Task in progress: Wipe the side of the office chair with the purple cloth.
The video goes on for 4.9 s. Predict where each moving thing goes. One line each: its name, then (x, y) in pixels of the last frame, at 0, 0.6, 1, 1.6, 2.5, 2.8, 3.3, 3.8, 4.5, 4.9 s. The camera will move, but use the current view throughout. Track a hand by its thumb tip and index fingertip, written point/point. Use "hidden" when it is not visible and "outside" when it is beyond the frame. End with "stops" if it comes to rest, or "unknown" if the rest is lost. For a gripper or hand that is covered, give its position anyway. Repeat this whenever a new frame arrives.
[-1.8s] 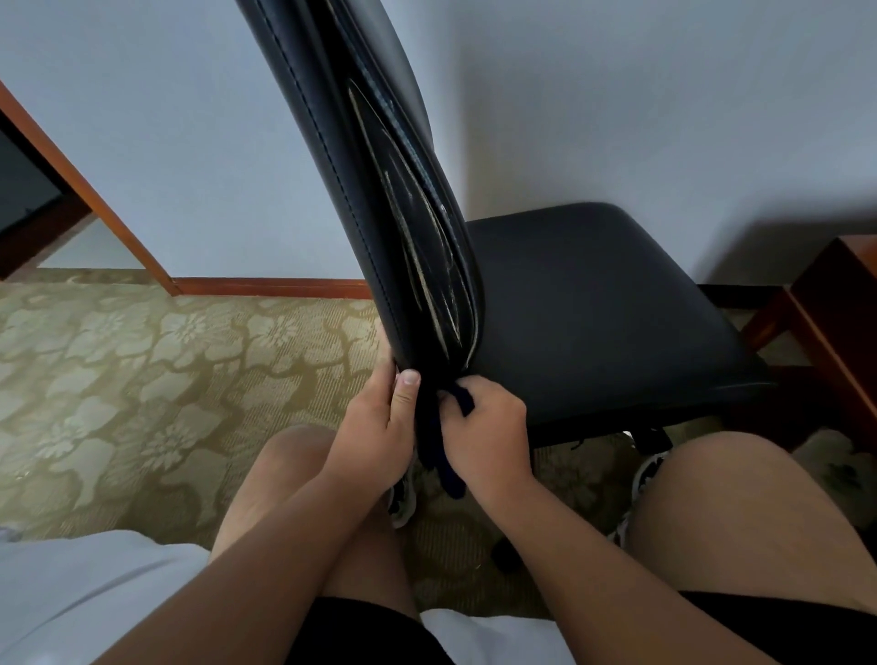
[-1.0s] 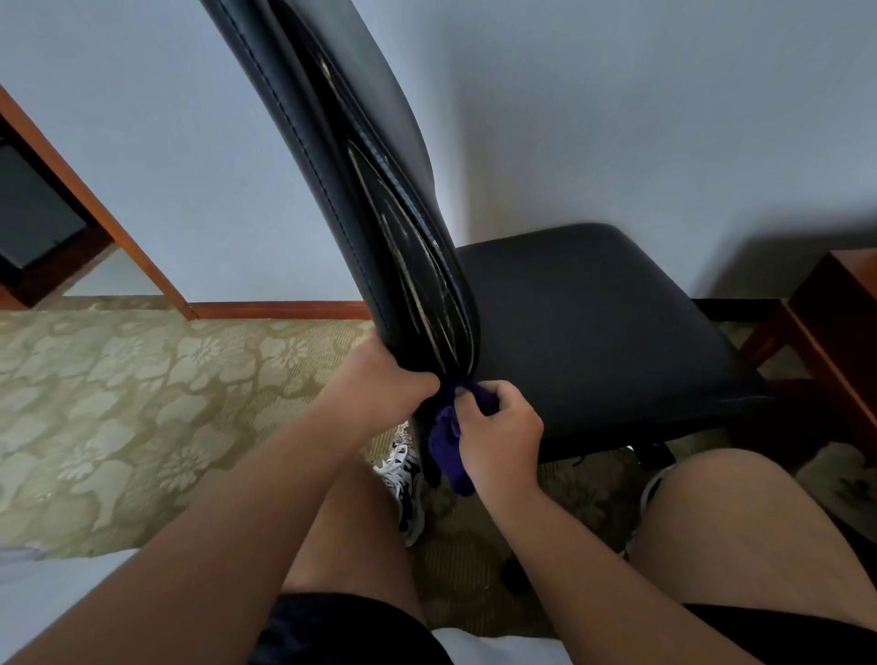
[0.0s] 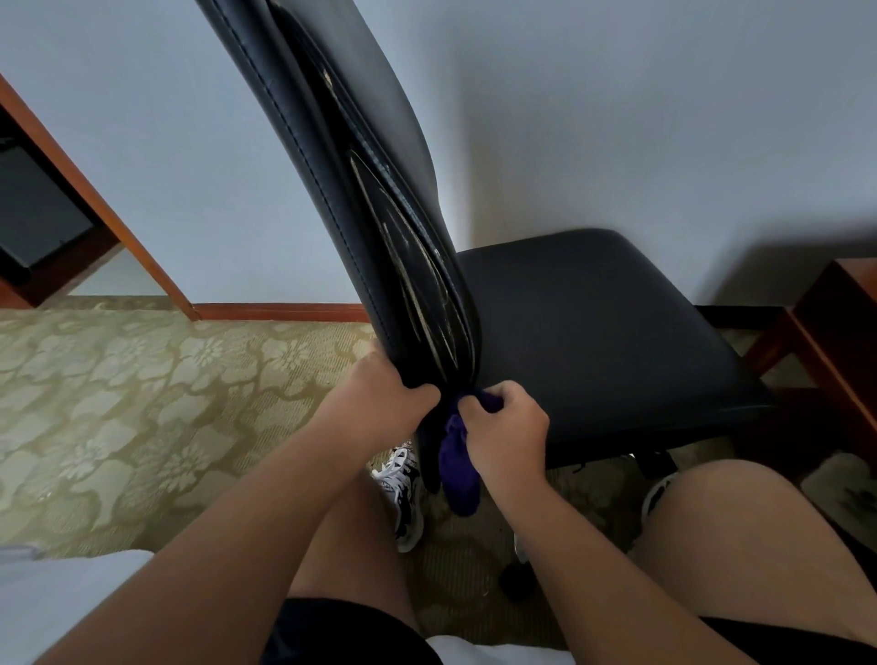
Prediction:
purple cloth: (458, 448) (468, 425) (454, 440) (450, 438) (513, 328) (473, 393) (469, 396) (463, 410) (452, 385) (455, 384)
left hand: (427, 385)/(408, 372) (429, 388)/(407, 377) (430, 390)/(413, 384) (427, 387)/(410, 368) (438, 388)/(412, 356) (442, 389)/(412, 358) (440, 385)/(407, 352) (438, 391)/(407, 356) (421, 361)/(403, 305) (418, 332)/(401, 295)
right hand: (467, 396)/(473, 404) (473, 367)/(481, 378) (473, 389)/(476, 399) (474, 389)/(474, 396) (495, 329)/(505, 327) (464, 367)/(471, 357) (457, 383)/(459, 378) (450, 395)/(455, 390) (437, 376)/(439, 371) (440, 378)/(438, 367)

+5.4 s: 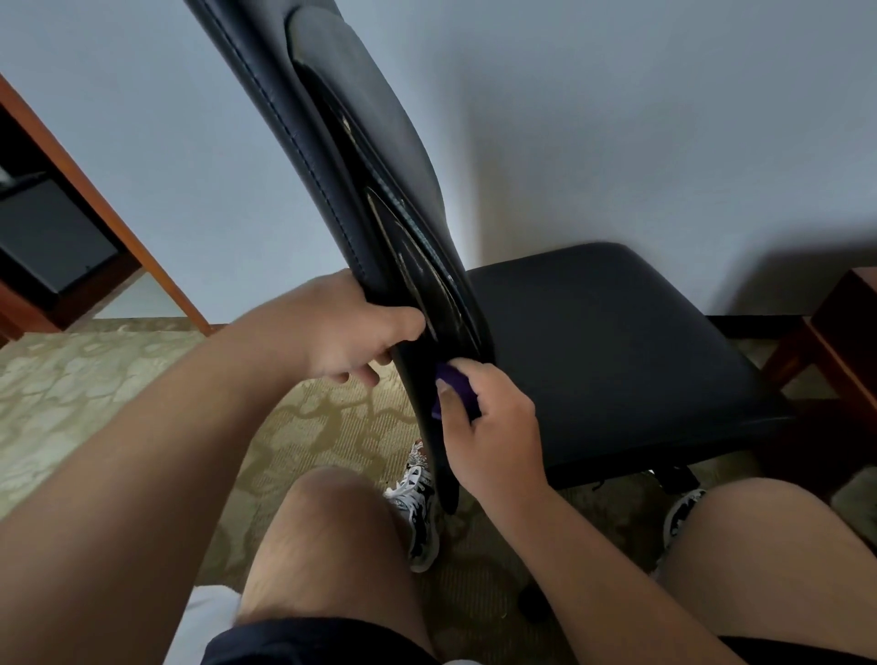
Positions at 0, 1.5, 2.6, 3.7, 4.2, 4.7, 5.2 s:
purple cloth: (455, 387) (462, 448) (449, 457) (494, 409) (475, 450) (493, 431) (482, 465)
left hand: (424, 324)/(419, 331) (433, 364)/(400, 326) (426, 356)/(393, 339) (430, 361)/(401, 332) (436, 360)/(397, 300) (439, 359)/(397, 334) (426, 355)/(391, 345)
right hand: (444, 383)/(438, 364) (450, 401)/(449, 390) (427, 466)/(462, 468) (479, 403)/(491, 392) (485, 405)/(495, 405) (482, 426)/(494, 425) (481, 410)/(492, 407)

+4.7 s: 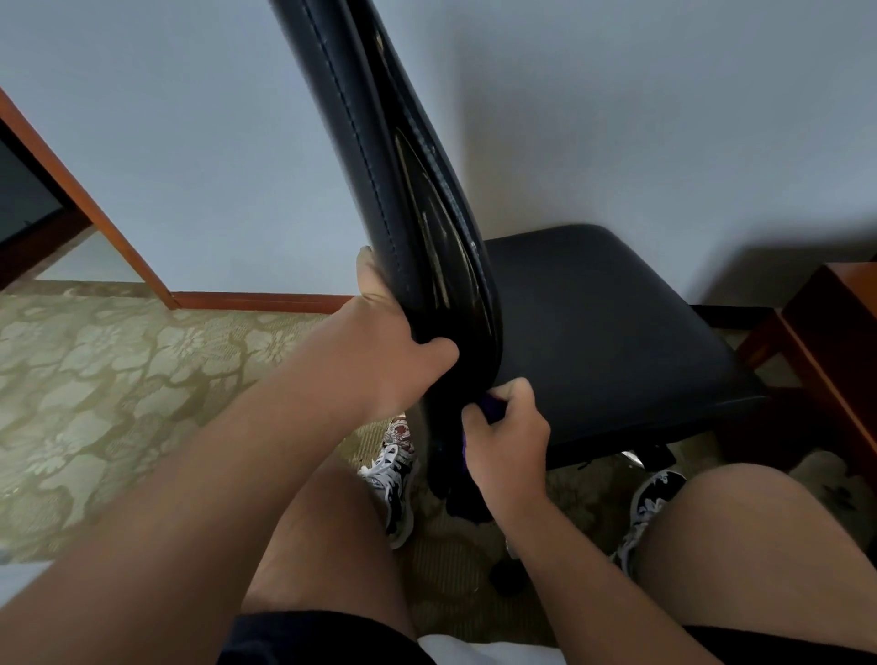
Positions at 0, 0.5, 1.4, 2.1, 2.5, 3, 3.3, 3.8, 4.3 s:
purple cloth: (485, 411) (473, 446) (482, 385) (489, 395) (493, 390) (479, 386) (459, 348) (436, 319) (436, 322)
black leather office chair: (499, 296) (488, 298) (487, 294) (489, 298) (486, 293) (480, 290) (471, 276) (468, 258) (465, 268)
left hand: (439, 333)/(391, 305) (423, 330)/(383, 317) (427, 335)/(390, 320) (434, 340)/(357, 251) (426, 340)/(356, 251) (410, 339)/(372, 294) (401, 333)/(376, 295) (374, 306)/(372, 293) (377, 312)/(368, 295)
right hand: (474, 406)/(487, 406) (473, 389)/(485, 386) (473, 317)/(488, 313) (477, 301)/(491, 299) (468, 279)/(479, 273) (465, 293)/(476, 290) (428, 246)/(445, 236) (408, 255)/(436, 232) (422, 305)/(448, 299)

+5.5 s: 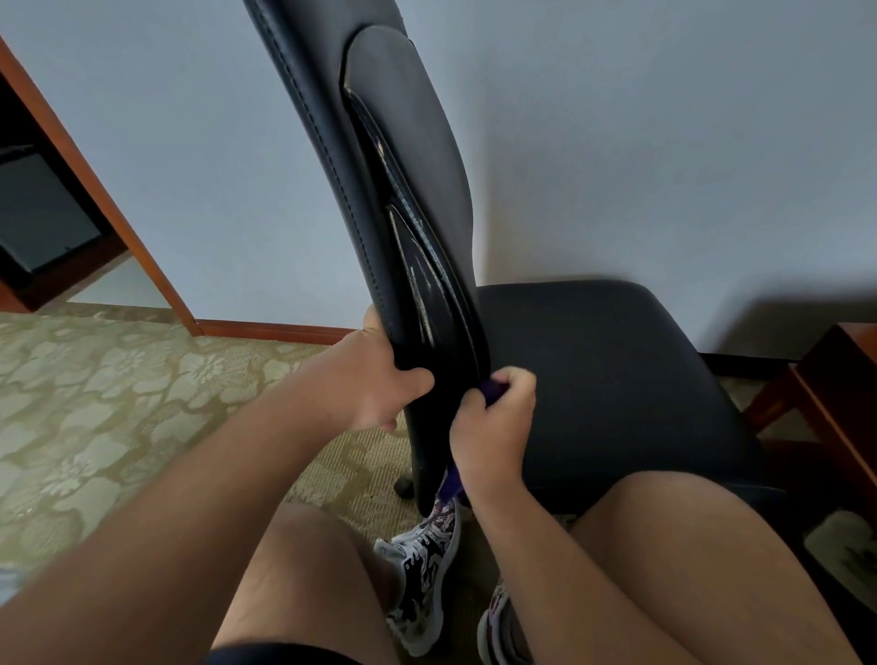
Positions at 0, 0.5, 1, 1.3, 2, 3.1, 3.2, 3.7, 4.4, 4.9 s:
purple cloth: (482, 398) (481, 398) (468, 420) (461, 403) (469, 408) (468, 432) (470, 425) (481, 417) (453, 371) (441, 404)
left hand: (427, 371)/(413, 345) (418, 374)/(403, 355) (423, 369)/(400, 341) (420, 368)/(401, 338) (423, 374)/(397, 339) (427, 372)/(395, 342) (428, 371)/(398, 340) (436, 376)/(408, 322) (438, 380)/(408, 339) (412, 337)/(389, 251)
right hand: (476, 395)/(487, 380) (469, 397)/(481, 384) (472, 352)/(494, 333) (464, 362)/(471, 336) (468, 373)/(478, 362) (478, 337)/(481, 352) (468, 315)/(472, 332) (492, 319)/(494, 322) (440, 324)/(444, 313) (435, 382)/(440, 345)

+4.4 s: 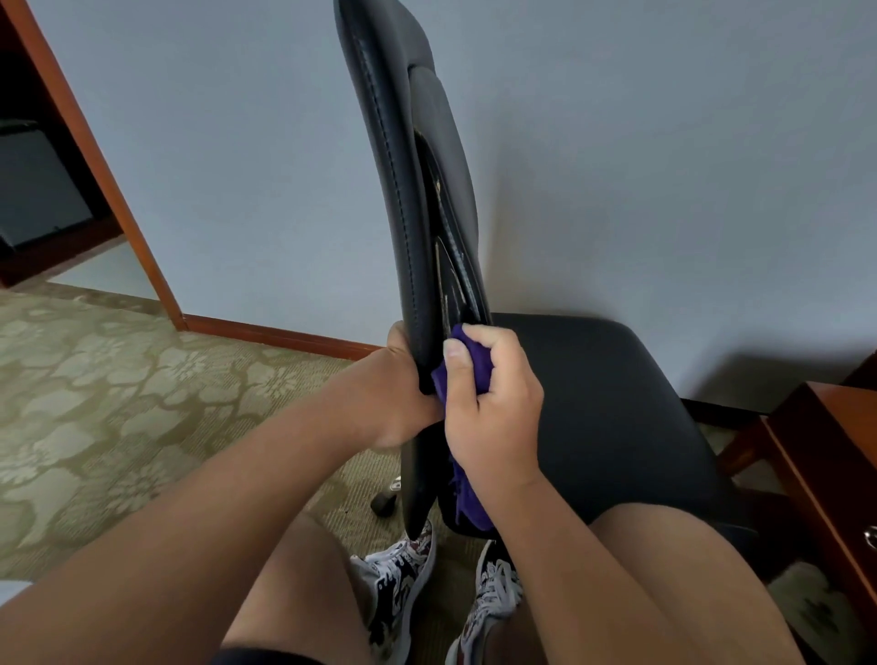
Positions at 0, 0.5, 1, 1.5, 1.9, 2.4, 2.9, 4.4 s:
purple cloth: (467, 391) (450, 421) (450, 414) (436, 406) (426, 398) (431, 380) (447, 360) (484, 438)
left hand: (448, 397)/(420, 355) (432, 355)/(415, 272) (438, 295)/(412, 207) (430, 300)/(399, 236) (416, 309)/(406, 215) (430, 278)/(390, 290) (435, 285)/(401, 286) (444, 298)/(401, 215)
right hand: (460, 345)/(463, 335) (446, 399)/(453, 365) (444, 383)/(448, 373) (448, 360)/(453, 347) (446, 355)/(450, 353) (450, 337)/(453, 322) (459, 298)/(464, 291) (493, 354)/(495, 356)

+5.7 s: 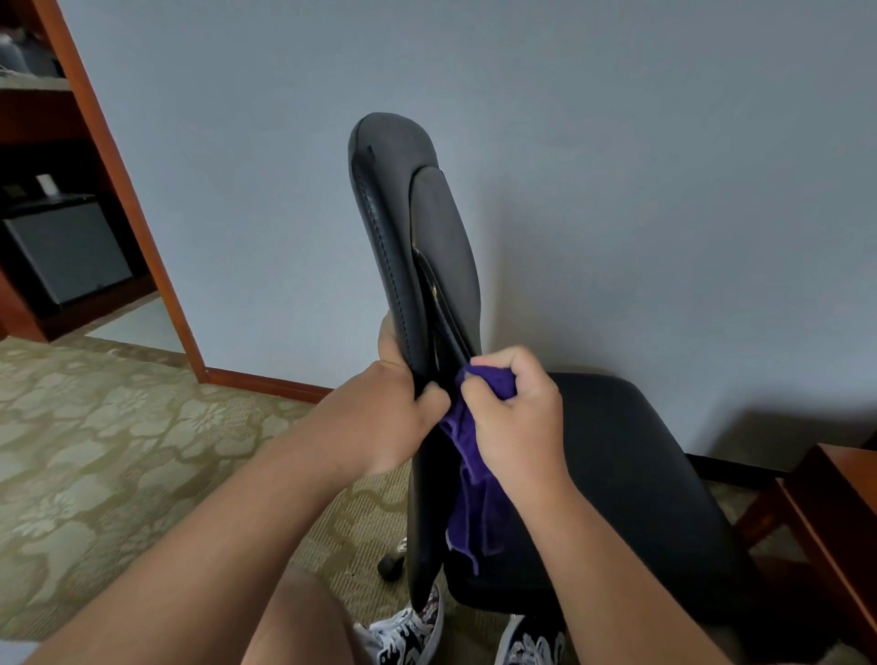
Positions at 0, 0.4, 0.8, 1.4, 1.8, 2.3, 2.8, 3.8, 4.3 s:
purple cloth: (476, 459) (458, 394) (468, 426) (471, 453) (459, 457) (442, 436) (427, 444) (423, 315) (456, 458)
black leather office chair: (499, 418) (502, 427) (504, 430) (503, 433) (506, 444) (496, 435) (497, 433) (512, 430) (504, 434)
left hand: (440, 380)/(403, 309) (449, 377)/(403, 298) (449, 381)/(407, 304) (441, 382)/(405, 302) (442, 282)/(400, 233) (428, 261)/(391, 251) (427, 263)/(395, 260) (411, 253)/(386, 263) (414, 257)/(388, 252)
right hand: (468, 378)/(469, 370) (431, 278)/(428, 258) (456, 330)/(454, 312) (466, 375)/(475, 361) (467, 368)/(477, 366) (454, 382)/(451, 353) (445, 327)/(441, 289) (423, 320)/(430, 274) (469, 454)/(479, 410)

